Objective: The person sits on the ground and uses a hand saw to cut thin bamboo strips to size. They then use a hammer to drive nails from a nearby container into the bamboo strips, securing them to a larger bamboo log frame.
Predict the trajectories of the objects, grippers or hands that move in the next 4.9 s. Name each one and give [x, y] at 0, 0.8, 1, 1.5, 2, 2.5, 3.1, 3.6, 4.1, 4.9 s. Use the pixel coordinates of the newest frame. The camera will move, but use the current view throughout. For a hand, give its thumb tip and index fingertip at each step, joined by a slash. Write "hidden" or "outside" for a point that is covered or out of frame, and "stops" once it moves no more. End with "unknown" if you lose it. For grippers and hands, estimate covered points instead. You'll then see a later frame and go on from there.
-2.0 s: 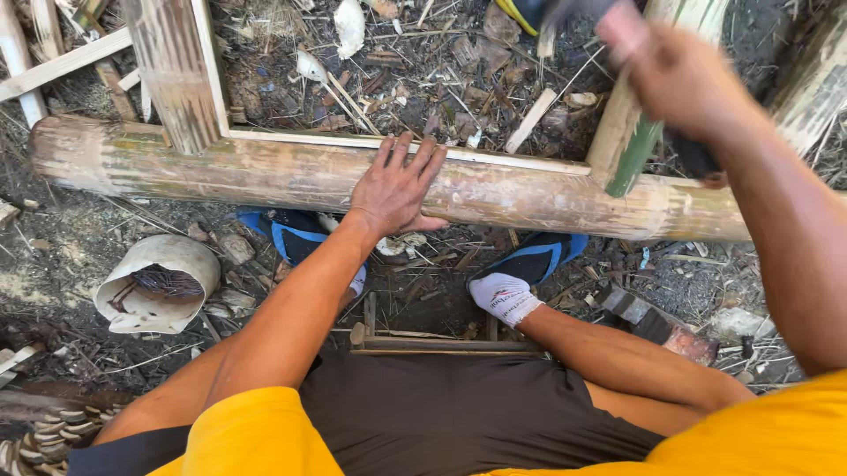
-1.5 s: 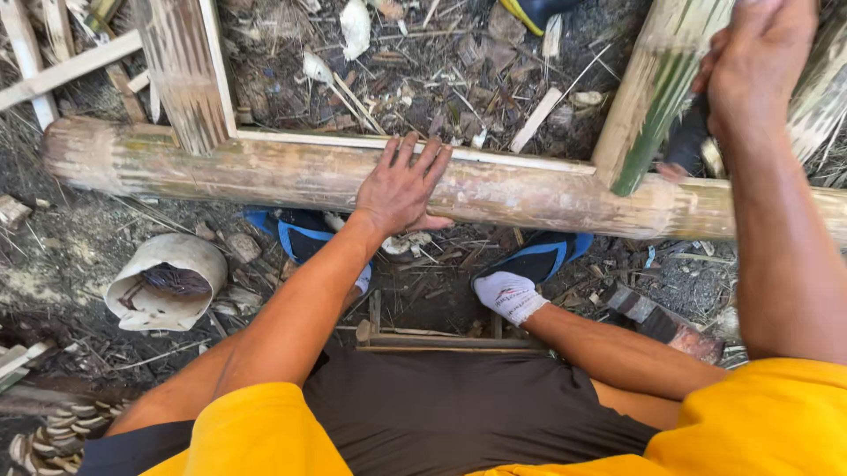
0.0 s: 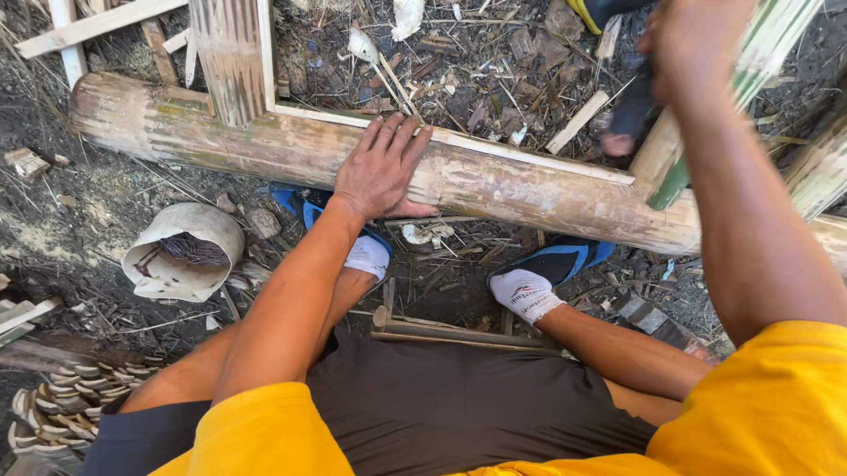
claw hammer with pink and black handle: [638, 93] [626, 79] [564, 86] [634, 49] [556, 84] [507, 42] [545, 69] [488, 91] [495, 205] [501, 191]
left hand: [436, 213]/[424, 125] [438, 218]/[424, 128] [437, 219]/[424, 128] [439, 215]/[423, 125] [392, 173]/[360, 101] [384, 167]/[352, 100] [386, 161]/[350, 95] [390, 160]/[353, 92] [325, 131]/[303, 97] [146, 289]/[151, 279]
right hand: outside/[656, 5] outside [556, 93]/[563, 87] [606, 17]/[609, 28] [530, 73]/[548, 77] [471, 35]/[492, 46] [504, 19]/[504, 25] [447, 100]/[464, 96] [466, 239]/[482, 224] [294, 188]/[291, 166]

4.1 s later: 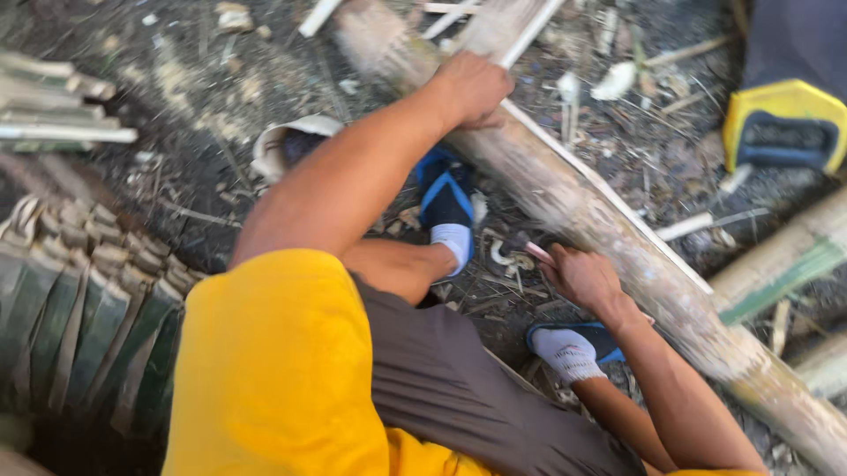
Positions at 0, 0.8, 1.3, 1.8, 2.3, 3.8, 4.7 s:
long pale bamboo strip: hidden hidden hidden hidden hidden [11, 161] outside
thin green bamboo strip: hidden hidden hidden [62, 173] [58, 183] [36, 161] [36, 161]
left hand: [495, 126]/[491, 95] [192, 173]/[199, 167] [100, 164]/[119, 186] [99, 170]/[94, 172] [130, 181]/[138, 173] [79, 159]/[95, 144] outside
right hand: [544, 267]/[559, 262] [459, 150]/[468, 133] [428, 145]/[432, 102] [425, 135]/[428, 88] [432, 148]/[440, 104] [434, 153]/[447, 100] [732, 189]/[797, 174]

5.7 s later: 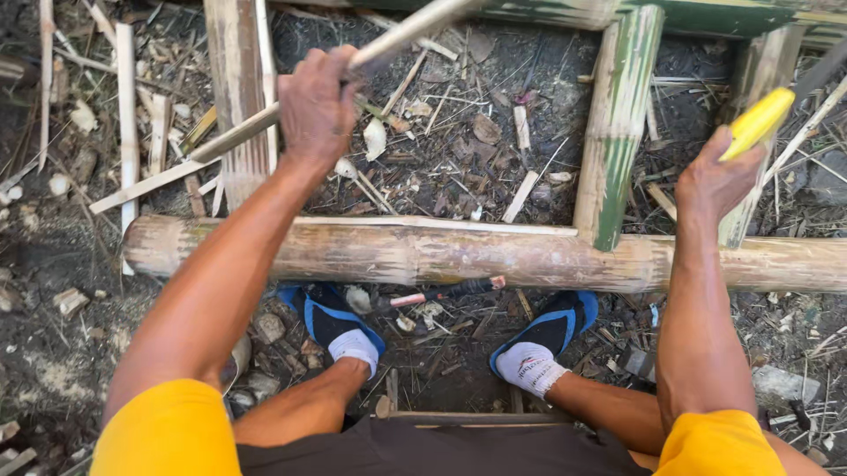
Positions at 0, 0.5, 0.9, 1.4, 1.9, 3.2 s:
hand saw with yellow handle: [774, 108] [743, 125] stops
long pale bamboo strip: [337, 73] [555, 47] [568, 15] [541, 9] [549, 18] [530, 14]
left hand: [357, 78]/[357, 64] [456, 38]/[497, 10] [461, 9]/outside [621, 29]/outside [624, 39]/[627, 14] [621, 33]/[601, 25]

